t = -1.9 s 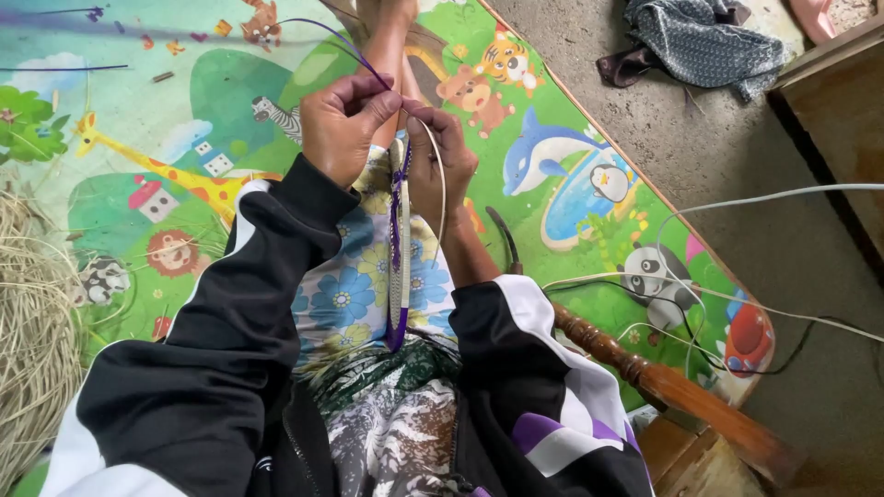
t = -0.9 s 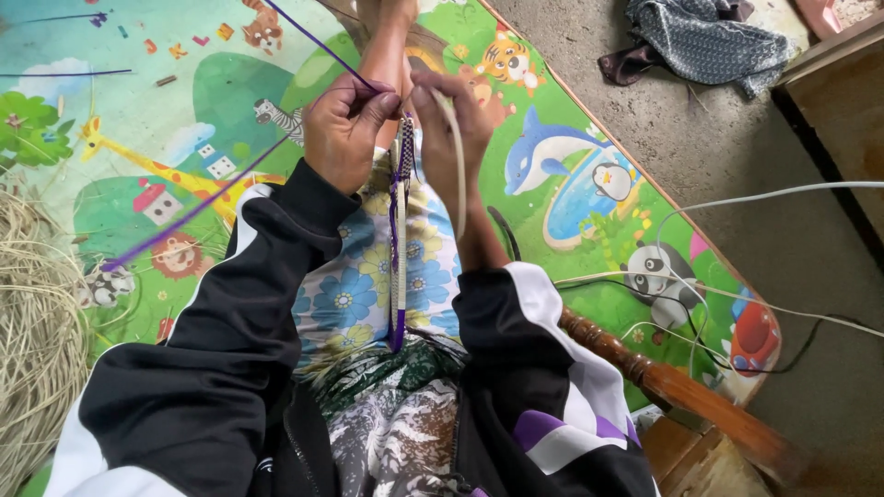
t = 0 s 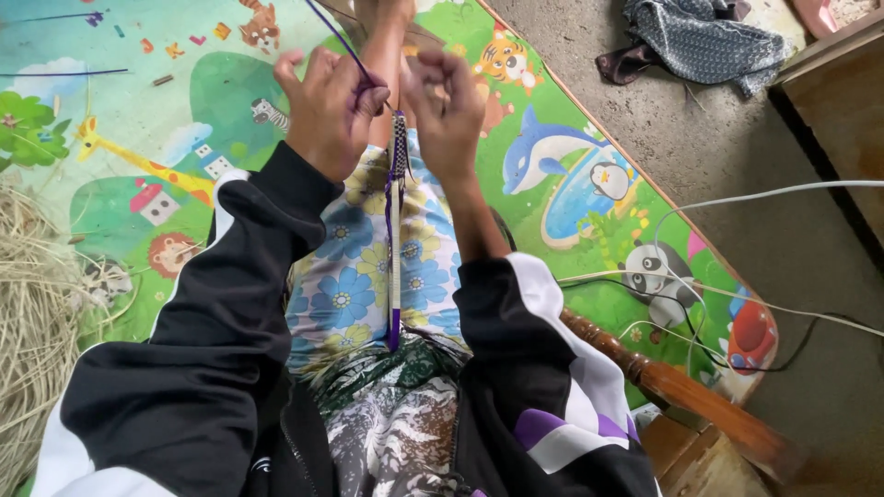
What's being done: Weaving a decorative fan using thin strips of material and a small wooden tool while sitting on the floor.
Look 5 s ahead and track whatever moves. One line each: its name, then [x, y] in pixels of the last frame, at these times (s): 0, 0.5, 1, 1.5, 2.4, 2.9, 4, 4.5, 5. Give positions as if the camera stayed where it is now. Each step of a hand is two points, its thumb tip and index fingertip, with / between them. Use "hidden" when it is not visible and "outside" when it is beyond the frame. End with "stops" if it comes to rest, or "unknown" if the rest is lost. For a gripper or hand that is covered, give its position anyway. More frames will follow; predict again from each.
left hand: [379, 86]/[379, 90] [391, 96]/[392, 94] [381, 81]/[378, 85] [393, 91]/[383, 94] [383, 98]/[378, 96] [385, 103]/[387, 113] [390, 99]/[389, 101] [406, 101]/[403, 100] [403, 107]/[383, 74]
right hand: [404, 81]/[421, 57] [387, 49]/[392, 40] [414, 62]/[417, 60] [388, 43]/[396, 41] [376, 126]/[379, 118] [411, 170]/[417, 161] [470, 76]/[480, 77] [418, 37]/[417, 37] [460, 5]/outside

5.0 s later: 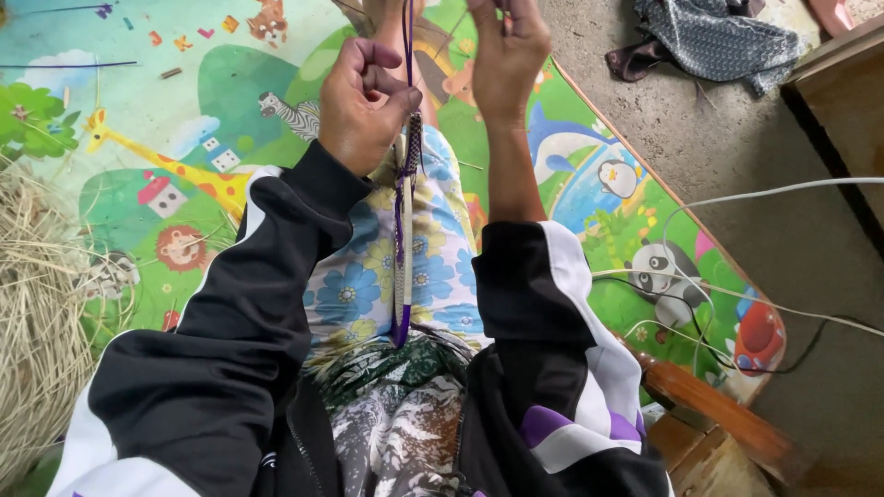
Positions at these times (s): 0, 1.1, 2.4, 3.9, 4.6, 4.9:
curved knife with wooden handle: hidden [511, 256] [509, 143] [468, 136] [512, 222] [542, 187]
left hand: [415, 98]/[395, 64] [416, 103]/[412, 94] [447, 127]/[445, 121] [444, 126]/[445, 128] [435, 103]/[430, 101] [444, 85]/[435, 76]
right hand: outside [509, 258]/[515, 261] [508, 85]/[501, 63] [460, 123]/[441, 150] [501, 216]/[504, 239] [527, 177]/[522, 193]

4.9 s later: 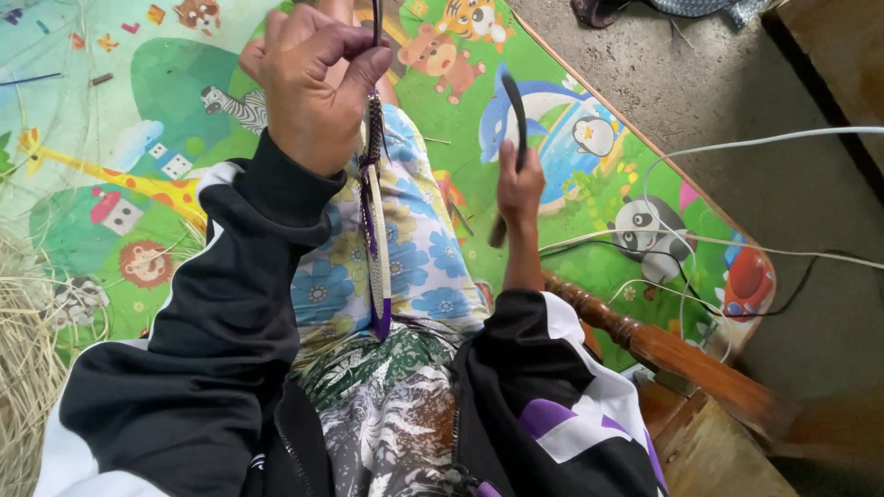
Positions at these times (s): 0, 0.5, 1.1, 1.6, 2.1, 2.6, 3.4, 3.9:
woven cream and purple fan: [374, 221] [375, 229] [378, 231] [376, 231] [384, 224] [372, 222] [263, 193] [239, 141]
curved knife with wooden handle: [519, 155] [502, 147] [414, 107] [385, 108] [529, 144] [520, 214] stops
left hand: [395, 54]/[383, 44] [384, 46]/[379, 33] [410, 51]/[415, 46] [393, 62]/[386, 33] [368, 116]/[335, 80] [381, 137]/[369, 121] [174, 102]/[177, 48] [9, 38]/[44, 55]
right hand: [506, 144]/[503, 161] [380, 78]/[375, 47] [437, 31]/outside [407, 82]/[399, 32] [532, 148]/[524, 152] [483, 213]/[494, 202] [482, 194]/[483, 194] [510, 185]/[499, 186]

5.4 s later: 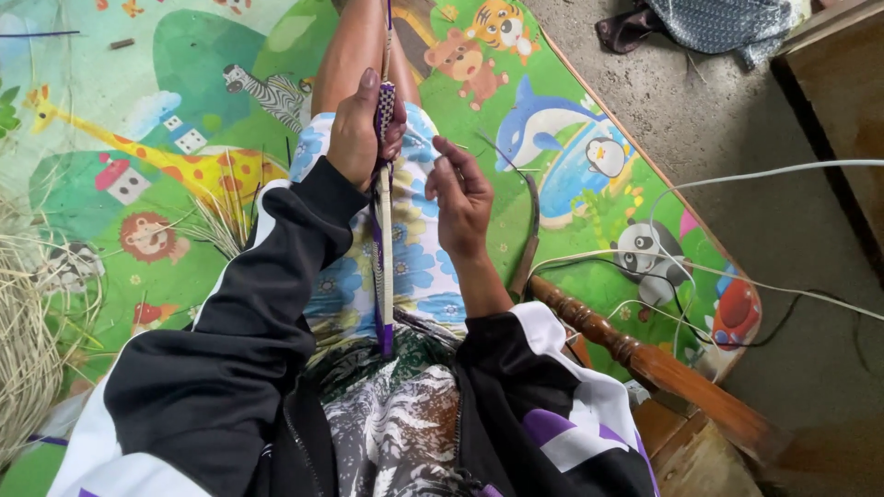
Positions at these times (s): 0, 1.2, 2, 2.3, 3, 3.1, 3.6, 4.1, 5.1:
right hand: [441, 166]/[438, 142] [397, 143]/[412, 101] [395, 136]/[396, 140] [398, 130]/[401, 150] [386, 135]/[395, 155] [387, 135]/[396, 155] [387, 137]/[394, 155] [391, 129]/[379, 115] [393, 118]/[399, 131]

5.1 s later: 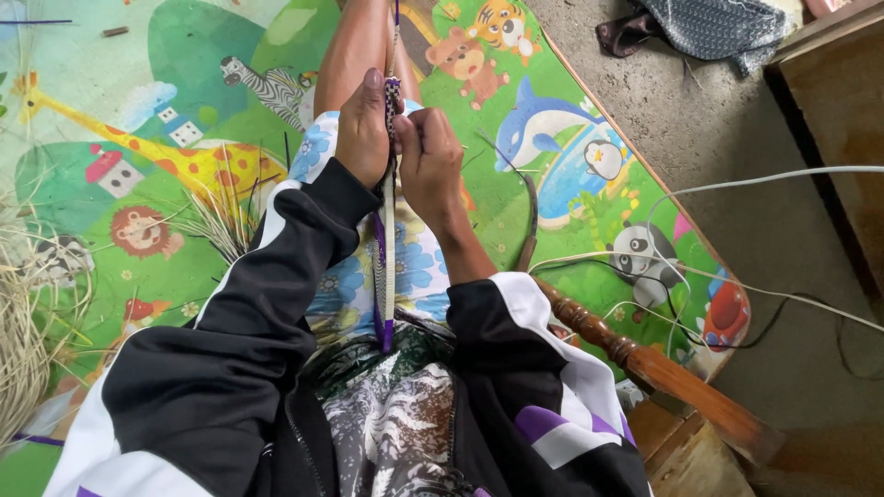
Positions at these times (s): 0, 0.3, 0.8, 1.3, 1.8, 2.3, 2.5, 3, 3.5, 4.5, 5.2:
left hand: [368, 77]/[400, 110] [372, 77]/[401, 109] [371, 76]/[398, 109] outside/[388, 1] [386, 43]/[403, 54] [381, 148]/[372, 143] [395, 164]/[385, 161] [372, 42]/[359, 46] [381, 40]/[370, 45] [388, 50]/[377, 50] [382, 81]/[378, 72]

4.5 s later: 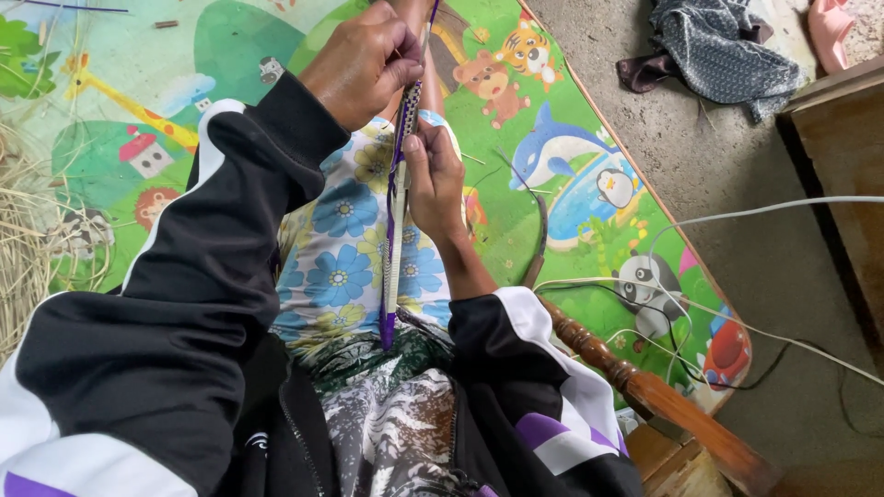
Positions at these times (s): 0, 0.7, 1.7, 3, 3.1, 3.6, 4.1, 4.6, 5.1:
left hand: [414, 65]/[404, 65] [405, 93]/[402, 84] [398, 103]/[403, 81] [398, 13]/[396, 18] outside/[412, 18] [408, 50]/[404, 29] [407, 30]/[396, 34] [411, 33]/[401, 35] [414, 27]/[400, 38]
right hand: [411, 142]/[408, 145] [424, 130]/[414, 138] [416, 123]/[410, 120] [404, 112]/[401, 118] stops

